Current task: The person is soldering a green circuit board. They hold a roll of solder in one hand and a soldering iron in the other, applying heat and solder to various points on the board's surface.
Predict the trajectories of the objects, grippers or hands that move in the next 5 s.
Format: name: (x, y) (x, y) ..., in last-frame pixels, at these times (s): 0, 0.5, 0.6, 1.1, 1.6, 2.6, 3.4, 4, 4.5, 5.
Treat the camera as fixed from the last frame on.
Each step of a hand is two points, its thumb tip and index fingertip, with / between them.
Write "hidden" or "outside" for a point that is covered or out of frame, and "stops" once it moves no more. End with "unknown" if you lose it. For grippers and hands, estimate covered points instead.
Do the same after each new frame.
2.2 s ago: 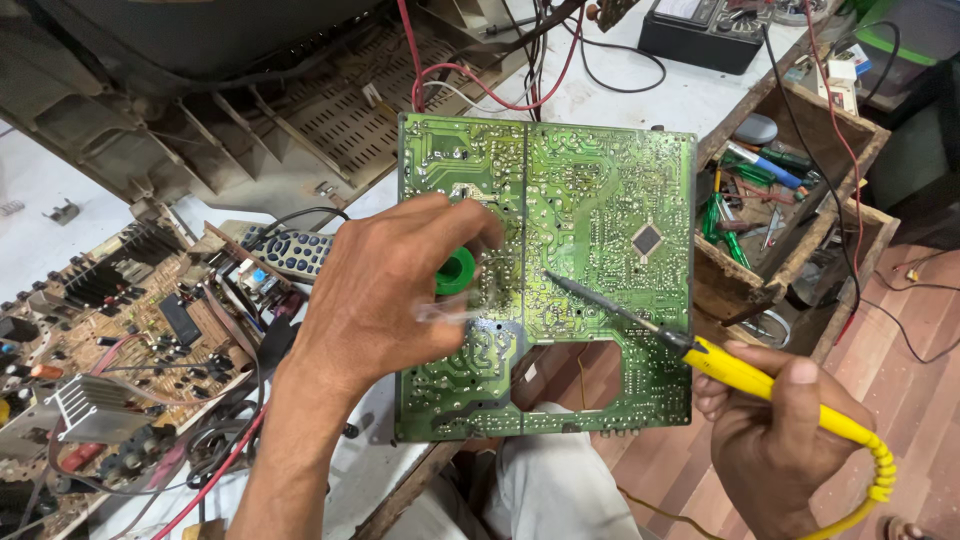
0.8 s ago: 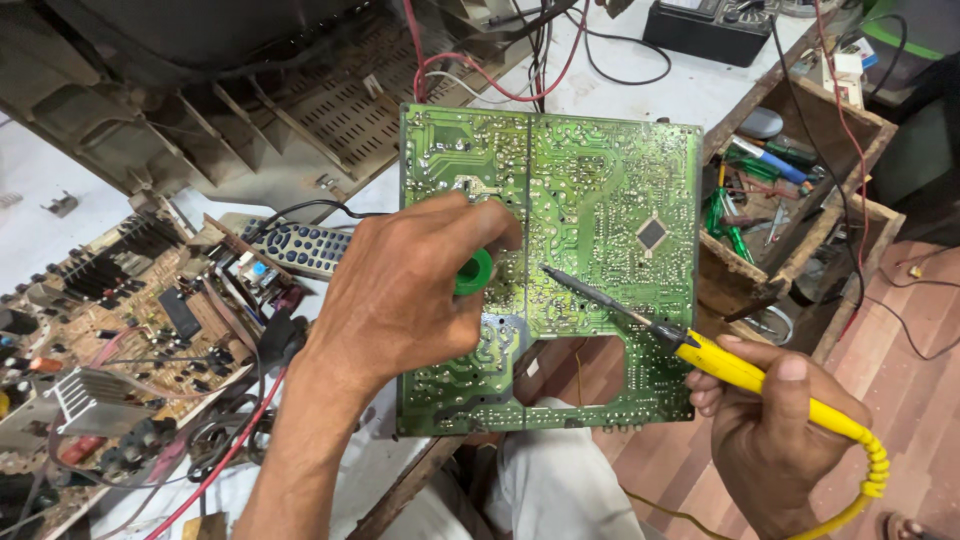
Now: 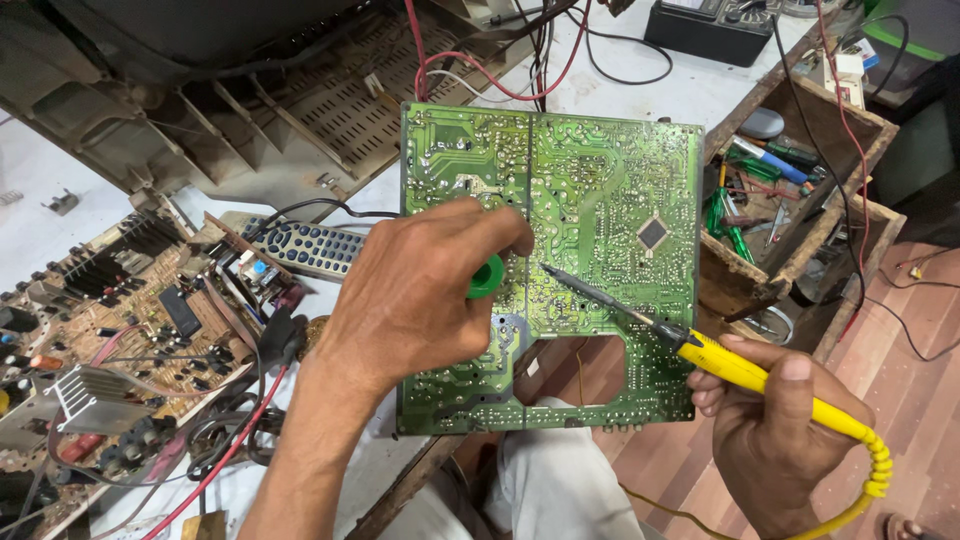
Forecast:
yellow soldering iron: (711, 357) (711, 356) (715, 356) (711, 355) (710, 355) (714, 358) (727, 358) (723, 360) (729, 360) (745, 361)
green solder wire spool: (483, 276) (491, 277) (488, 277) (492, 277) (490, 277) (470, 268) (438, 258) (446, 264) (444, 262) (478, 277)
left hand: (471, 287)/(511, 249) (477, 291)/(518, 249) (474, 292)/(515, 250) (476, 288)/(519, 251) (471, 291)/(514, 251) (463, 282)/(494, 239) (447, 263)/(475, 224) (452, 271)/(483, 236) (452, 268)/(479, 229) (470, 291)/(512, 252)
right hand: (798, 360)/(728, 353) (799, 360)/(730, 354) (807, 362)/(734, 355) (800, 362)/(732, 355) (795, 360)/(730, 353) (805, 362)/(732, 357) (832, 357)/(746, 364) (821, 363)/(742, 363) (833, 363)/(751, 369) (852, 362)/(770, 372)

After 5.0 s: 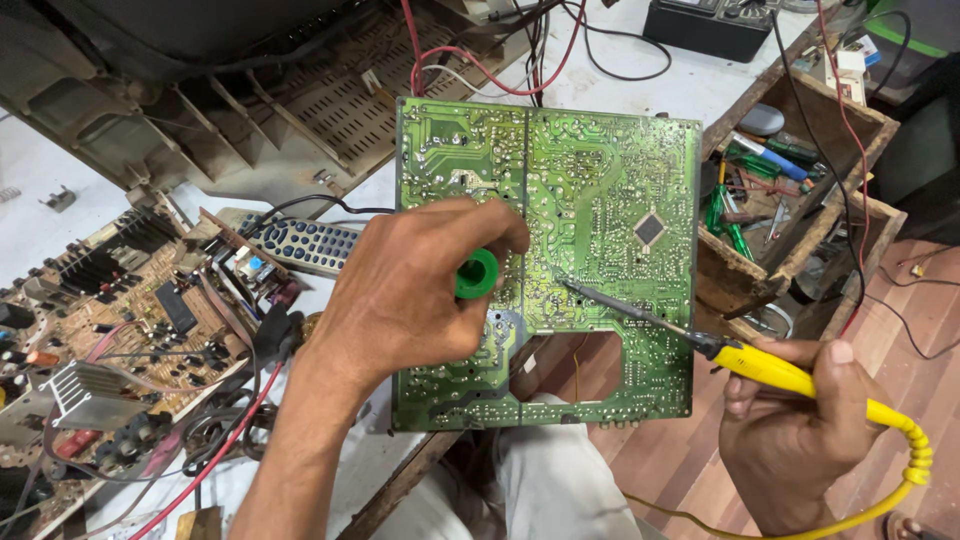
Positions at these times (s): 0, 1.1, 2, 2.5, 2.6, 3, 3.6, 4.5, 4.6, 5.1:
yellow soldering iron: (742, 359) (757, 350) (783, 352) (794, 349) (796, 347) (797, 348) (800, 346) (810, 343) (813, 344) (824, 343)
green solder wire spool: (474, 273) (491, 279) (502, 269) (500, 266) (495, 262) (489, 254) (468, 242) (437, 238) stops
left hand: (466, 288)/(508, 249) (484, 288)/(529, 248) (508, 270)/(544, 239) (517, 263)/(545, 242) (517, 261)/(539, 238) (532, 262)/(536, 236) (534, 239)/(519, 226) (490, 226)/(494, 211) stops
right hand: (850, 359)/(768, 370) (859, 348)/(789, 361) (882, 344)/(827, 364) (895, 342)/(828, 356) (898, 340)/(832, 353) (897, 339)/(827, 353) (905, 336)/(829, 349) (918, 330)/(839, 345) (926, 330)/(847, 346) (935, 333)/(856, 346)

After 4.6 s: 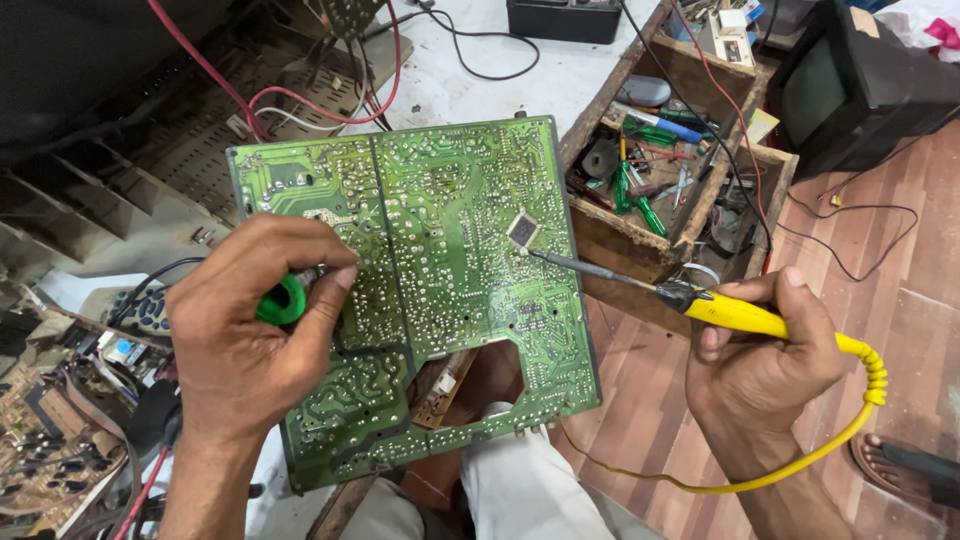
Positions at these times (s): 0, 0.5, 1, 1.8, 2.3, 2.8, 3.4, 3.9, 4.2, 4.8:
yellow soldering iron: (713, 309) (722, 306) (716, 303) (698, 306) (685, 303) (681, 298) (671, 286) (649, 296) (614, 307) (631, 299)
green solder wire spool: (282, 299) (288, 295) (297, 296) (301, 299) (311, 294) (314, 295) (298, 287) (307, 298) (310, 292) (314, 292)
left hand: (346, 269)/(348, 256) (350, 269)/(343, 254) (376, 275)/(347, 259) (383, 279)/(352, 272) (355, 279)/(352, 262) (364, 278)/(354, 261) (351, 278)/(345, 245) (354, 288)/(345, 249) (356, 277)/(352, 248) (360, 277)/(347, 241)
right hand: (806, 276)/(741, 305) (814, 277)/(749, 303) (806, 273)/(743, 299) (786, 277)/(721, 301) (770, 276)/(703, 294) (768, 276)/(703, 286) (713, 309)/(694, 281) (698, 314)/(677, 296) (682, 323)/(641, 294) (685, 310)/(653, 282)

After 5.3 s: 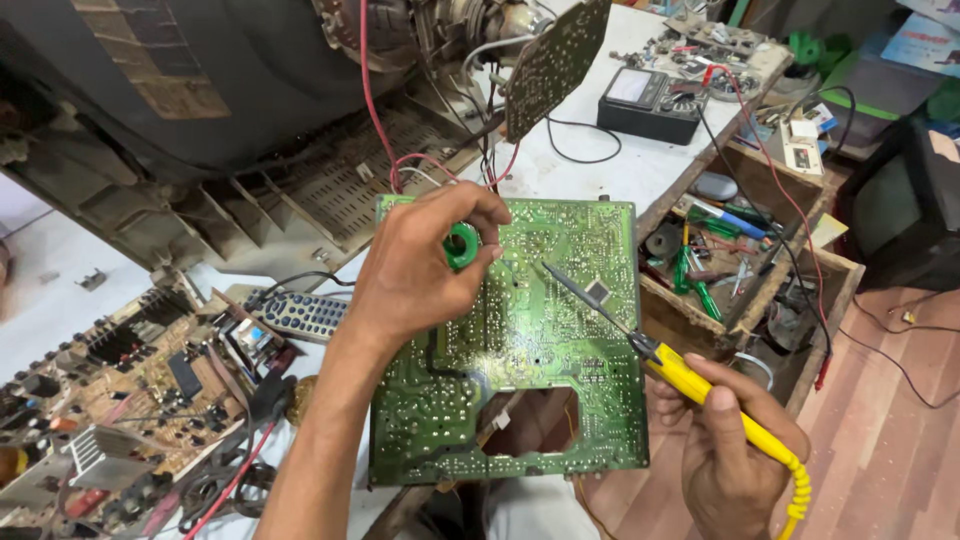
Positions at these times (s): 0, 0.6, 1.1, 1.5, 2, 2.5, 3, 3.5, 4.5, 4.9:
yellow soldering iron: (675, 372) (665, 375) (657, 371) (662, 367) (670, 367) (633, 382) (626, 388) (614, 394) (567, 415) (579, 412)
green solder wire spool: (459, 245) (464, 244) (467, 250) (465, 250) (457, 246) (400, 260) (375, 272) (350, 271) (355, 275) (361, 279)
left hand: (492, 250)/(499, 215) (486, 254)/(494, 225) (485, 263)/(498, 234) (484, 259)/(494, 229) (479, 255)/(486, 228) (433, 253)/(429, 231) (408, 278)/(406, 254) (388, 277)/(384, 256) (382, 287)/(386, 269) (382, 294)/(390, 282)
right hand: (724, 394)/(698, 361) (705, 400)/(687, 366) (700, 393)/(679, 358) (691, 390)/(683, 353) (691, 388)/(689, 355) (659, 410)/(660, 374) (657, 414)/(653, 381) (646, 420)/(643, 389) (577, 464)/(584, 421) (585, 456)/(593, 417)

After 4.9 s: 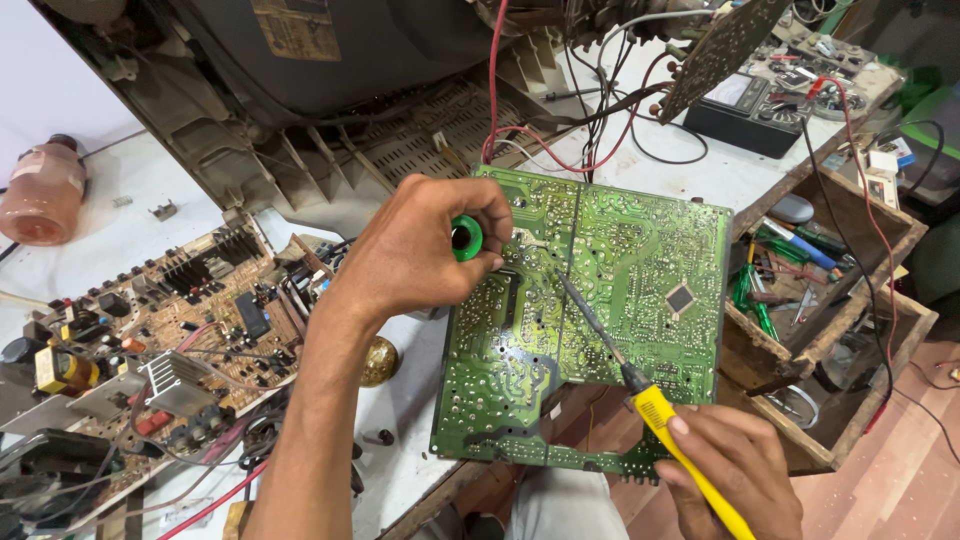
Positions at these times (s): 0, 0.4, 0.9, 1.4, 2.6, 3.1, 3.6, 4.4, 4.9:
yellow soldering iron: (655, 411) (638, 416) (636, 413) (632, 416) (626, 418) (624, 417) (641, 415) (631, 415) (667, 407)
green solder wire spool: (465, 237) (477, 242) (479, 244) (479, 243) (459, 230) (459, 230) (458, 229) (436, 227) (356, 269)
left hand: (482, 256)/(495, 244) (496, 266)/(503, 250) (493, 265)/(502, 252) (491, 264)/(504, 256) (492, 249)/(491, 232) (488, 250)/(489, 233) (489, 248)/(491, 228) (466, 249)/(469, 235) (340, 301)/(358, 279)
right hand: (653, 456)/(674, 418) (647, 459)/(658, 425) (641, 458)/(656, 421) (633, 461)/(648, 426) (626, 463)/(637, 435) (625, 463)/(633, 436) (638, 460)/(653, 431) (630, 466)/(644, 435) (668, 450)/(687, 426)

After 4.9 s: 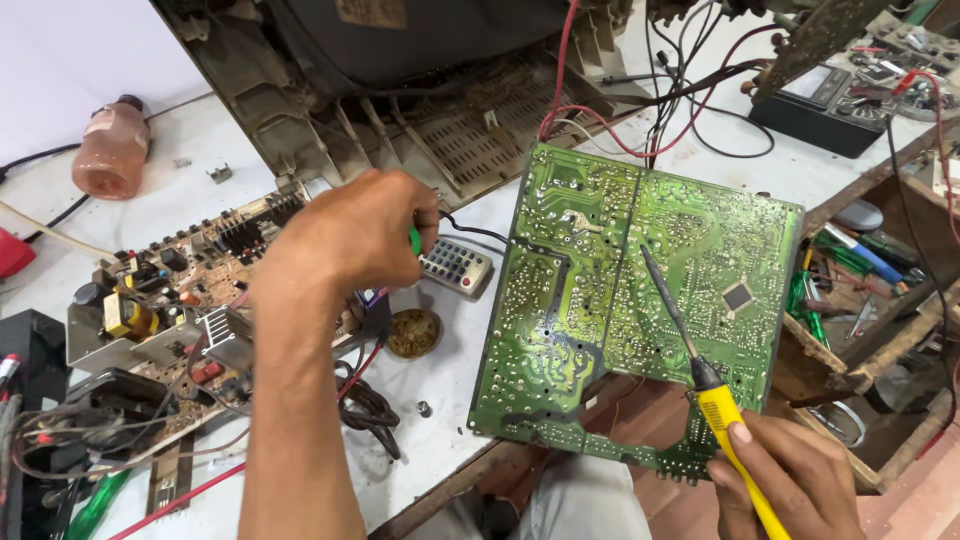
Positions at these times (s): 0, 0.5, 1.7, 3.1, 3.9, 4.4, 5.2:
yellow soldering iron: (718, 409) (721, 408) (723, 414) (707, 416) (706, 417) (729, 407) (791, 414)
green solder wire spool: (415, 240) hidden (424, 243) (457, 191) (550, 202) (571, 197) (584, 217)
left hand: (398, 270)/(416, 250) (394, 285)/(408, 265) (410, 273)/(423, 252) (495, 216)/(488, 200) (587, 214)/(583, 193) (613, 197)/(607, 182) (615, 229)/(623, 199)
right hand: (714, 453)/(740, 431) (717, 450)/(743, 425) (717, 461)/(748, 434) (698, 469)/(728, 430) (688, 474)/(727, 437) (712, 456)/(747, 428) (828, 461)/(827, 424)

